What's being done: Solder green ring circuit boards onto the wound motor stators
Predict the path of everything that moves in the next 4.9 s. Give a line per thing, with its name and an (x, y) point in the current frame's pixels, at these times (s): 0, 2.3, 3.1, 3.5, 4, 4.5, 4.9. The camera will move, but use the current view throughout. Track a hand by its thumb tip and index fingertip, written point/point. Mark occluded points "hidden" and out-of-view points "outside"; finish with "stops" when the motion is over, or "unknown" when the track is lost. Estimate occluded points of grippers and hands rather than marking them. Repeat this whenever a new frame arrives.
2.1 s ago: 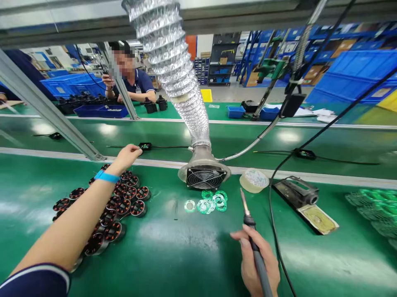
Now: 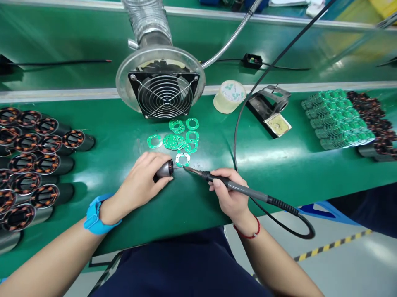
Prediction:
grey soldering iron: (236, 186) (176, 176) (178, 185) (194, 190) (211, 199) (180, 186) (179, 177)
copper-wound motor stator: (164, 169) (162, 176) (157, 181) (159, 179) (160, 179) (157, 179) (159, 175)
green ring circuit board: (182, 159) (164, 176) (164, 178) (166, 175) (167, 175) (166, 176) (169, 171)
left hand: (171, 173)/(173, 161) (163, 168)/(166, 168) (159, 170)/(159, 173) (154, 172)/(154, 176) (153, 171)/(154, 175) (154, 171)/(154, 175) (157, 170)/(159, 171)
right hand: (211, 178)/(209, 174) (160, 184)/(159, 161) (170, 180)/(154, 170) (177, 180)/(168, 165) (187, 192)/(178, 185) (170, 184)/(156, 169) (165, 180)/(157, 161)

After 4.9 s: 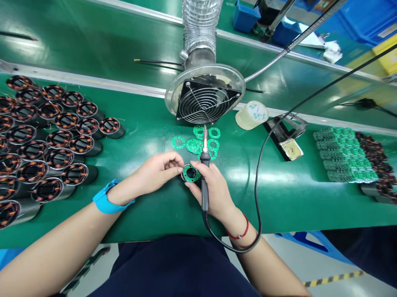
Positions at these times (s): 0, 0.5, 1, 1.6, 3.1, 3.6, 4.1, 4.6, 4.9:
grey soldering iron: (205, 180) (213, 195) (243, 207) (206, 184) (241, 205) (208, 187) (210, 184) (206, 180) (210, 182)
left hand: (183, 170)/(183, 171) (181, 170)/(180, 172) (179, 168)/(179, 171) (181, 170)/(179, 172) (183, 168)/(179, 170) (181, 167)/(178, 170) (186, 173)/(180, 171) (187, 173)/(180, 168) (190, 175)/(192, 167)
right hand: (188, 181)/(188, 161) (199, 183)/(193, 170) (222, 197)/(209, 188) (198, 181)/(185, 163) (219, 196)/(208, 187) (197, 182)/(188, 165) (191, 180)/(187, 163) (188, 185)/(189, 158) (185, 186)/(192, 164)

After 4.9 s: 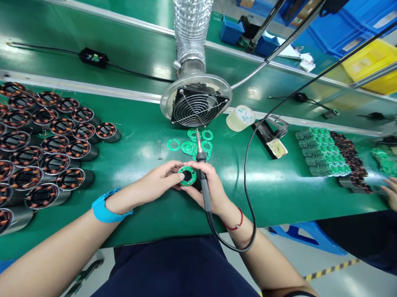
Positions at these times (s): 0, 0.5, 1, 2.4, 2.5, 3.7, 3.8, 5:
grey soldering iron: (204, 180) (228, 191) (221, 188) (216, 191) (218, 189) (211, 186) (211, 187) (213, 180)
copper-wound motor stator: (187, 177) (191, 189) (187, 187) (190, 183) (192, 183) (185, 172) (185, 169) (189, 182)
green ring circuit board: (187, 176) (190, 188) (187, 189) (190, 184) (192, 183) (186, 177) (186, 176) (189, 181)
left hand: (186, 175)/(187, 167) (194, 185)/(199, 181) (189, 189)/(192, 175) (193, 179)/(196, 173) (194, 182)/(198, 172) (188, 177)/(189, 163) (184, 177)/(188, 159) (192, 178)/(200, 171)
right hand: (181, 185)/(187, 164) (204, 186)/(210, 172) (203, 186)/(206, 170) (193, 194)/(197, 171) (194, 192)/(200, 172) (201, 178)/(193, 173) (201, 177)/(197, 169) (184, 197)/(204, 164)

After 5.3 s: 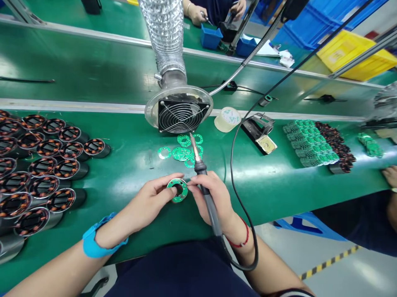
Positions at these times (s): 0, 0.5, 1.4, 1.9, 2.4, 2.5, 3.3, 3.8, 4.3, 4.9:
grey soldering iron: (206, 191) (206, 176) (198, 192) (206, 187) (200, 199) (197, 195) (216, 179) (236, 172) (235, 174) (227, 174)
copper-wound motor stator: (177, 191) (180, 185) (172, 193) (172, 193) (172, 197) (169, 190) (167, 184) (154, 164) (122, 88) (72, 96)
green ring circuit board: (177, 190) (175, 190) (171, 192) (172, 192) (172, 196) (172, 193) (169, 188) (157, 166) (124, 138) (68, 92)
left hand: (178, 186)/(185, 175) (168, 188)/(189, 176) (179, 188)/(184, 182) (181, 187)/(180, 187) (181, 191)/(180, 192) (176, 190)/(177, 182) (172, 183)/(171, 172) (155, 171)/(158, 159) (136, 87)/(130, 83) (104, 161)/(103, 161)
right hand: (192, 184)/(188, 182) (188, 181)/(190, 168) (175, 203)/(183, 178) (188, 184)/(190, 173) (189, 193)/(178, 192) (188, 189)/(179, 185) (194, 180)/(198, 161) (220, 168)/(223, 157) (223, 169)/(218, 163) (213, 169)/(211, 161)

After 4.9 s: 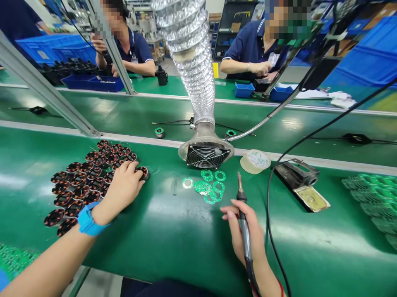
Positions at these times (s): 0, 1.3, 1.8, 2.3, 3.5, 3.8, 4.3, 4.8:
grey soldering iron: (244, 221) (215, 203) (234, 238) (243, 247) (222, 228) (208, 217) (195, 216) (194, 223)
copper-wound motor stator: (143, 173) (175, 202) (185, 207) (188, 207) (189, 218) (186, 214) (182, 214) (182, 214)
green ring circuit board: hidden (209, 200) (204, 206) (204, 206) (206, 210) (191, 211) (186, 214) (185, 215)
left hand: (144, 180)/(143, 180) (178, 208)/(182, 197) (187, 212)/(192, 203) (188, 211)/(195, 201) (188, 225)/(191, 210) (178, 219)/(189, 207) (177, 204)/(176, 211) (184, 209)/(184, 211)
right hand: (228, 211)/(228, 202) (208, 206)/(204, 192) (219, 224)/(218, 215) (221, 228)/(220, 226) (205, 216)/(213, 204) (196, 213)/(196, 198) (184, 220)/(181, 201) (185, 223)/(178, 204)

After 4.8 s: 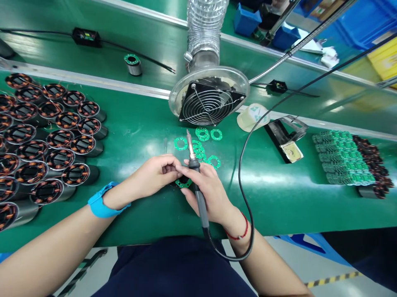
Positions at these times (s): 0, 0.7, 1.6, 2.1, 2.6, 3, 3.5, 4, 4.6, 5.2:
grey soldering iron: (198, 186) (238, 205) (199, 180) (197, 181) (202, 194) (228, 199) (225, 196) (201, 180) (203, 194) (231, 206)
left hand: (182, 172)/(182, 175) (172, 173)/(172, 175) (177, 173)/(174, 171) (178, 171)/(177, 177) (177, 172)/(177, 175) (173, 171)/(173, 175) (173, 171)/(174, 175) (169, 175)/(173, 177) (177, 171)/(176, 176) (171, 170)/(171, 175)
right hand: (185, 187)/(177, 168) (218, 198)/(208, 186) (184, 183)/(180, 165) (180, 184)/(179, 164) (189, 183)/(179, 173) (210, 193)/(201, 177) (208, 191)/(206, 171) (187, 181)/(181, 162) (189, 183)/(181, 172) (209, 196)/(198, 188)

